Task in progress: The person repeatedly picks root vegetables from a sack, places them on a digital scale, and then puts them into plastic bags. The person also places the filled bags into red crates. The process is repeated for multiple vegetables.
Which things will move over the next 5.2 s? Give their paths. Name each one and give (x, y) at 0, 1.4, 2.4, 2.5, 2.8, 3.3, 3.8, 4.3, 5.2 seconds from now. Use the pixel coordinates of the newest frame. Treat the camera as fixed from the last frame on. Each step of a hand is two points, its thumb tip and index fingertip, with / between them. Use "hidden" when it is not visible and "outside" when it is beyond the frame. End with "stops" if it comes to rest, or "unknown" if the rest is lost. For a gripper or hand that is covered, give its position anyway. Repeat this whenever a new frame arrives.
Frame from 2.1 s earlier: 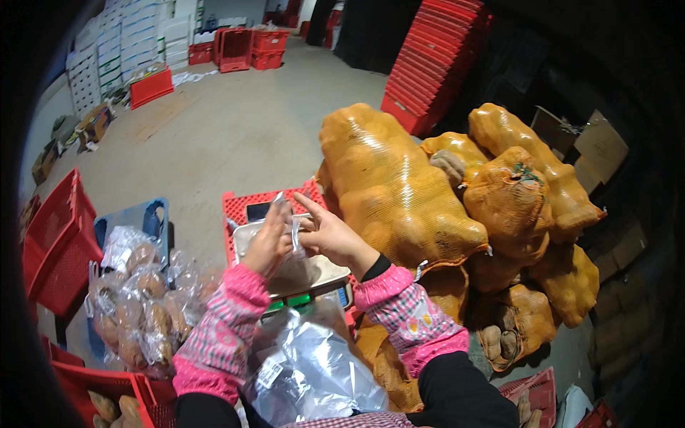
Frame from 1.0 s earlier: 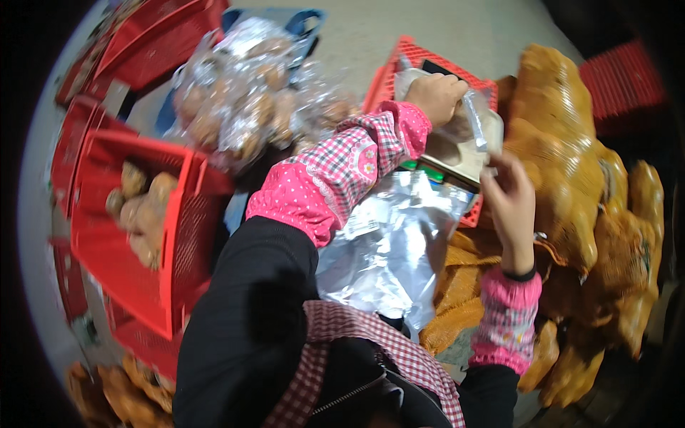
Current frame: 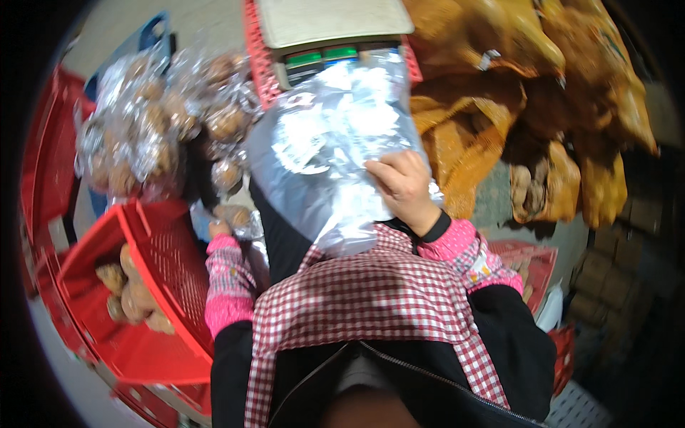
tan pear-shaped squash: hidden (463, 144) (411, 101) (406, 97) (373, 82) (336, 26) (318, 3) (318, 5) (164, 385)
left hand: (223, 218)/(213, 221) (304, 180)/(306, 156) (418, 132)/(384, 93) (414, 131)/(379, 88) (400, 133)/(327, 78) (359, 104)/(321, 78) (369, 116)/(368, 106) (376, 123)/(368, 92) (174, 416)/(146, 385)
right hand: (375, 176)/(370, 166) (454, 138)/(456, 142) (424, 164)/(447, 106) (424, 158)/(438, 101) (397, 146)/(390, 89) (368, 48)/(353, 33) (334, 16)/(346, 5) (350, 3)/outside (350, 124)/(319, 97)

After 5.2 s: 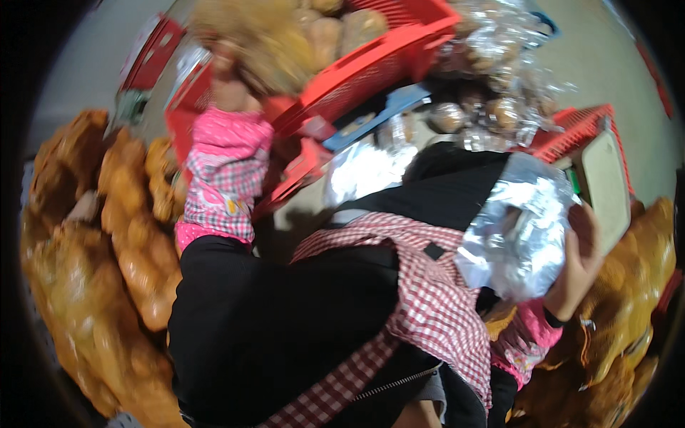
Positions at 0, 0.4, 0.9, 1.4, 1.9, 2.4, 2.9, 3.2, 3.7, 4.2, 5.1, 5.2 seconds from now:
tan pear-shaped squash: (257, 43) (231, 158) hidden hidden hidden hidden hidden hidden hidden hidden hidden hidden
round green-and-orange squash: hidden hidden hidden hidden hidden (491, 302) (530, 286) (524, 220) (522, 205) (514, 202) (404, 40) (338, 18)
left hand: (213, 52)/(248, 20) (228, 147)/(232, 153) (250, 69)/(246, 65) outside (471, 19)/(491, 18) (486, 49)/(503, 52) (546, 319)/(582, 261) (563, 209)/(561, 192) (538, 171)/(563, 210) (508, 243)/(581, 165) (367, 24)/(395, 4) (283, 4)/outside
right hand: (566, 235)/(580, 209) (575, 284)/(578, 272) (510, 322)/(509, 321) (531, 322)/(524, 321) (534, 320)/(528, 316) (507, 321)/(507, 321) (535, 323)/(577, 334) (554, 302)/(585, 288) (535, 256)/(586, 247) (571, 280)/(549, 211) (560, 233)/(581, 221) (569, 253)/(583, 245)

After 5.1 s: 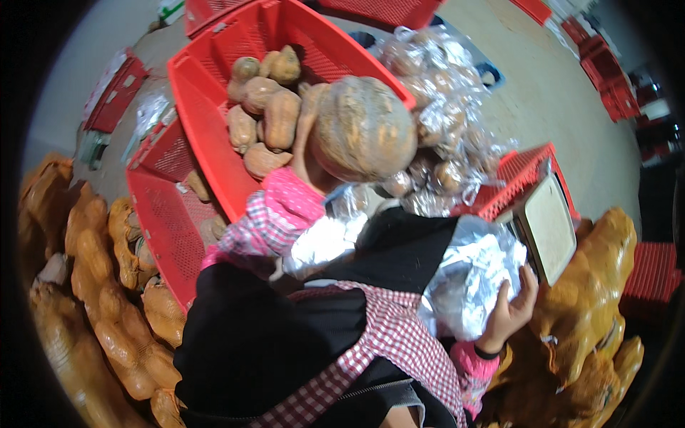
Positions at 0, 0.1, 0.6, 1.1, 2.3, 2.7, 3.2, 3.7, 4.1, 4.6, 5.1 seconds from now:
round green-and-orange squash: (362, 128) (299, 99) (242, 106) (234, 113) stops
cracked oblong brown squash: hidden hidden hidden hidden (513, 341) (471, 407) hidden hidden hidden hidden hidden
green-streaked pear-shaped squash: hidden hidden hidden hidden hidden hidden hidden (461, 368) (477, 367) (519, 312) (545, 249)
stack of clear plastic bags: (471, 276) (475, 279) (455, 268) stops
left hand: (335, 130)/(359, 98) (253, 88)/(289, 80) (233, 62)/(241, 66) (270, 4)/(271, 4) (500, 346)/(504, 310) (479, 355)/(494, 337) (479, 320)/(480, 318) (477, 315)/(477, 314) (477, 318)/(478, 317) (518, 310)/(518, 289) (518, 227)/(521, 219)
right hand: (504, 282)/(522, 269) (516, 294)/(528, 284) (503, 329)/(509, 323) (483, 352)/(478, 353) (518, 371)/(536, 328) outside/(469, 420) (433, 413)/(436, 412) (467, 371)/(459, 374) (464, 385)/(466, 358) (496, 336)/(539, 342) (543, 278)/(546, 266)

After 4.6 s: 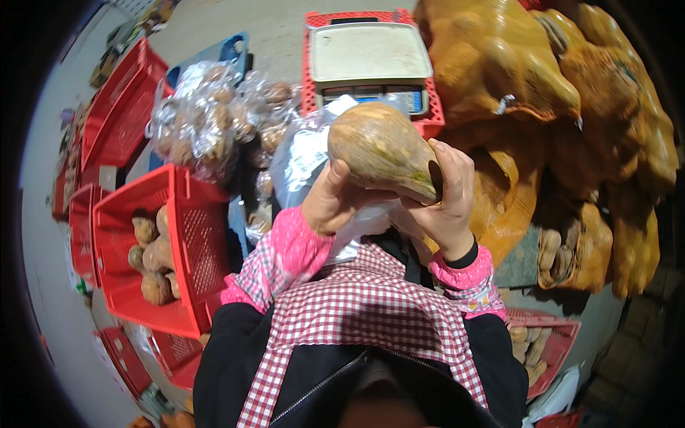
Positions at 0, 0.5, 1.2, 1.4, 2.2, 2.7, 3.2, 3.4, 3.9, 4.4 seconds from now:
green-streaked pear-shaped squash: (383, 151) (366, 73) (371, 49) (371, 50) (370, 47) (323, 83) (176, 268) (154, 351) (217, 351) hidden
stack of clear plastic bags: (332, 182) (332, 182) (358, 173) (362, 183) (354, 182) (348, 177) stops
left hand: (342, 167)/(370, 134) (313, 103)/(316, 93) (369, 134)/(364, 113) (378, 143)/(366, 131) (380, 142)/(373, 133) (349, 132)/(310, 95) (162, 309)/(186, 253) (160, 372)/(155, 339) (209, 326)/(212, 327) (123, 306)/(112, 309)
right hand: (409, 188)/(444, 139) (395, 90)/(395, 77) (391, 71)/(403, 49) (423, 63)/(434, 47) (375, 70)/(395, 28) (331, 121)/(347, 68) (320, 228)/(296, 213) (355, 190)/(338, 174) (377, 188)/(375, 168) (466, 171)/(464, 169)

